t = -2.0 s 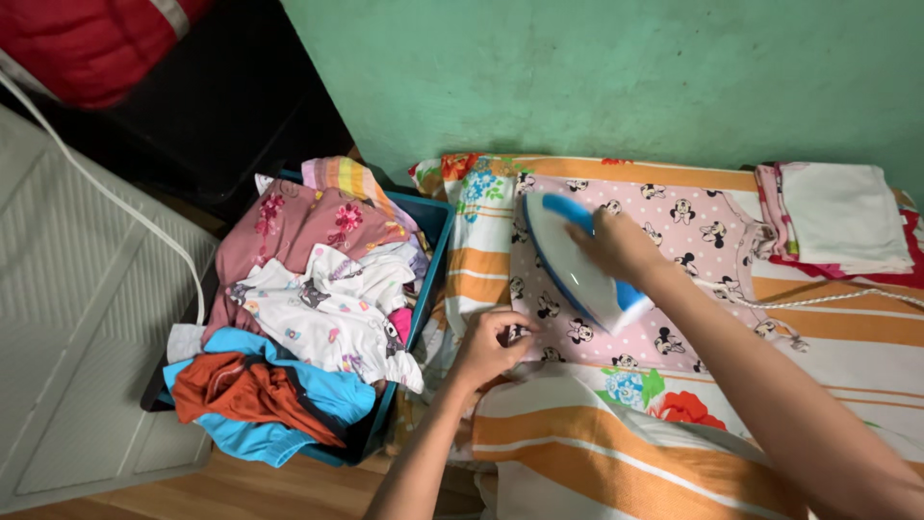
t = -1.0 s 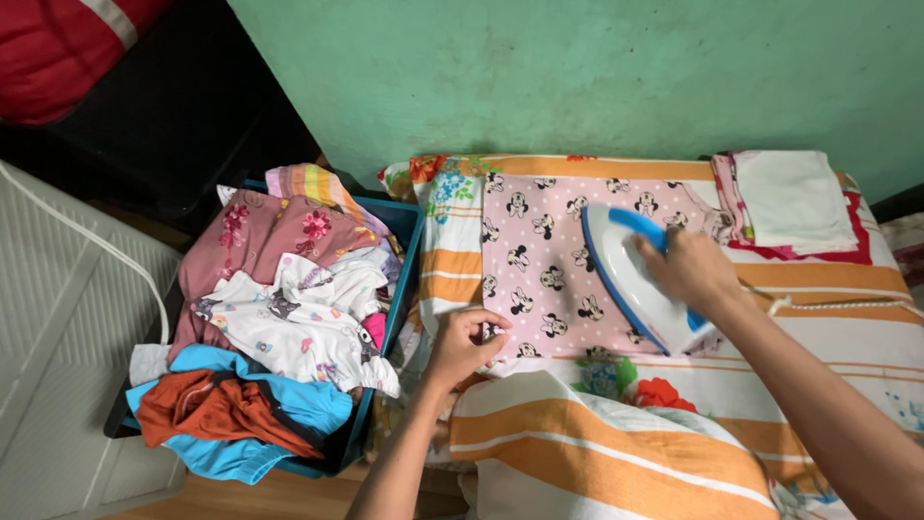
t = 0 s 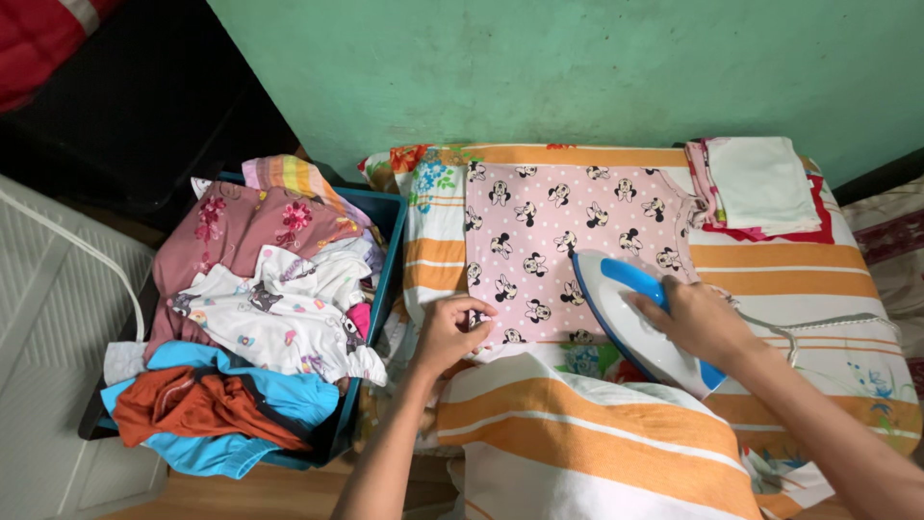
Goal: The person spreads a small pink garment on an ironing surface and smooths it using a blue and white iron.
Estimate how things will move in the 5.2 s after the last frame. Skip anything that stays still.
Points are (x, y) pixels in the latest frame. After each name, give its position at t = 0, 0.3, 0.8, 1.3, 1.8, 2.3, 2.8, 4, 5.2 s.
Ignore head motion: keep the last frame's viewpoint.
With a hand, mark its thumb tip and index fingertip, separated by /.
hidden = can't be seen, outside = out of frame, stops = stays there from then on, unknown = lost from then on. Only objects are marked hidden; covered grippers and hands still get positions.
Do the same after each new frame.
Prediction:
blue and white iron: (644, 318) (656, 276) (626, 245) (591, 245) (561, 264) (570, 304) (598, 299) (549, 213) (554, 205)
left hand: (491, 324)/(493, 316) (489, 332)/(490, 320) (482, 334)/(476, 327) (479, 330)/(466, 331) (480, 332)/(456, 333) (479, 338)/(456, 335) stops
right hand: (632, 301)/(665, 305) (658, 243)/(676, 273) (616, 211)/(648, 226) (578, 227)/(612, 229) (543, 253)/(572, 241) (566, 306)/(578, 280) (597, 300)/(607, 275) (536, 206)/(572, 197) (532, 194)/(575, 193)

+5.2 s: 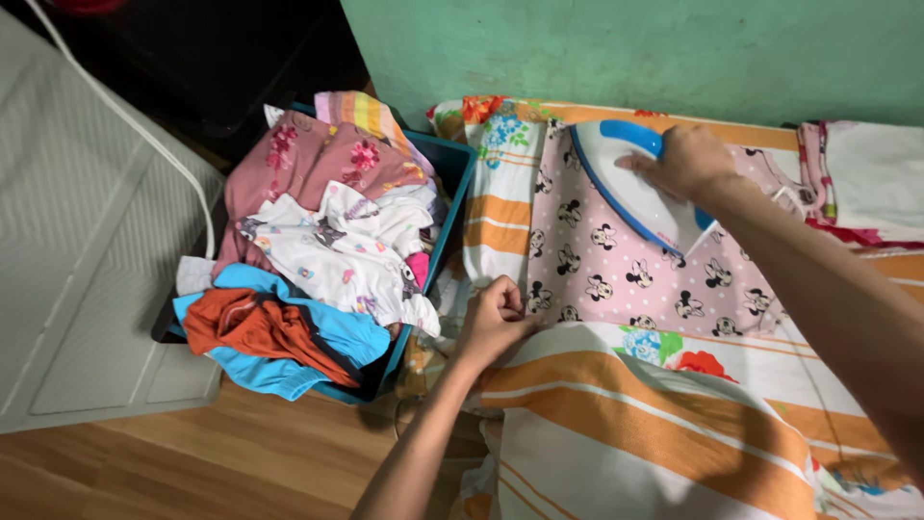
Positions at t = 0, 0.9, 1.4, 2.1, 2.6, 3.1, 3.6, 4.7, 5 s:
blue and white iron: (640, 182) (639, 269) (645, 283) (647, 305) (751, 308) (754, 325) (783, 336) (755, 236) (743, 217)
right hand: (617, 167)/(666, 171) (628, 275)/(646, 247) (631, 286)/(652, 261) (638, 309)/(655, 281) (748, 313)/(766, 283) (746, 320)/(785, 307) (775, 334)/(804, 309) (740, 219)/(779, 211) (730, 199)/(770, 194)

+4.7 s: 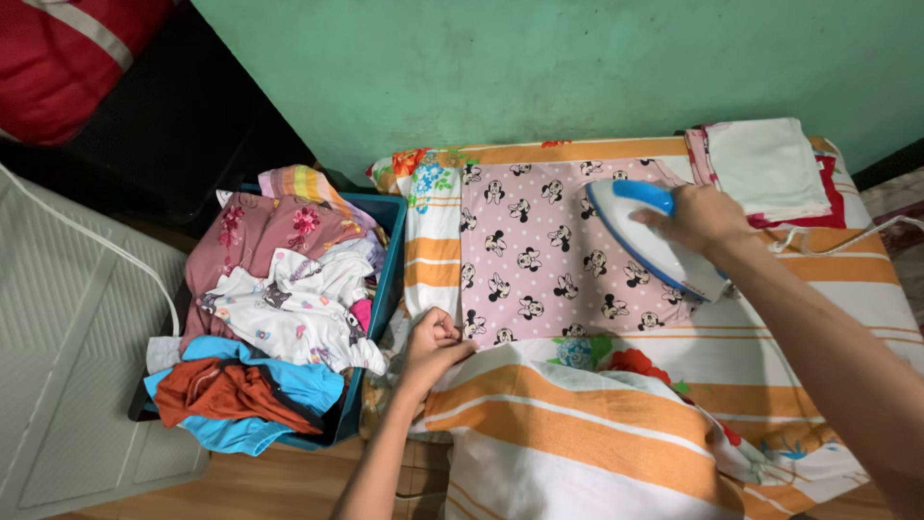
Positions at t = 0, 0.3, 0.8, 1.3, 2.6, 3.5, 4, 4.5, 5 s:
blue and white iron: (653, 235) (640, 220) (611, 212) (572, 202) (557, 217) (577, 282) (570, 290) (578, 284) (589, 294)
right hand: (634, 223)/(670, 210) (623, 207)/(660, 197) (597, 200)/(618, 177) (556, 194)/(584, 179) (542, 215)/(566, 196) (567, 283)/(586, 260) (552, 297)/(580, 275) (564, 291)/(586, 267) (578, 297)/(597, 274)

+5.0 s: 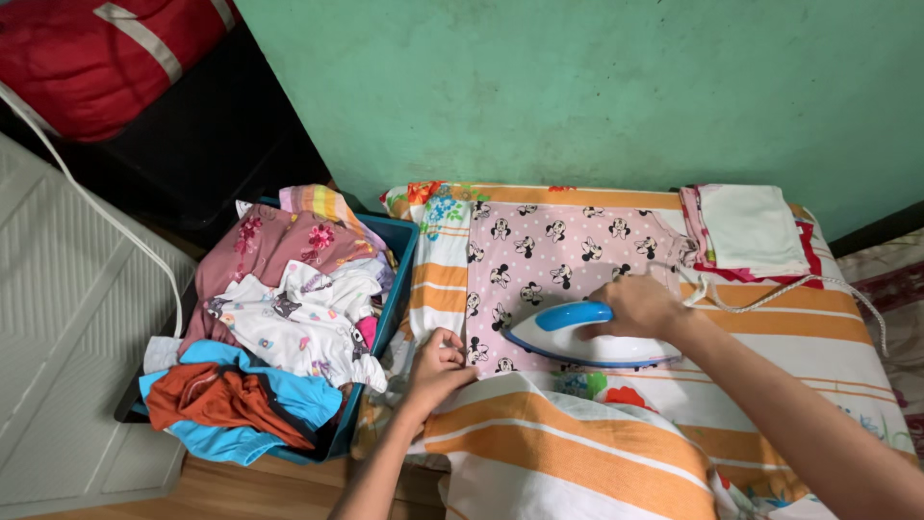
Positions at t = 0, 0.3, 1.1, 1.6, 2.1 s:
right hand: (579, 334)/(597, 315) (577, 328)/(600, 313) (585, 334)/(609, 313) (585, 335)/(612, 313) (598, 326)/(623, 308)

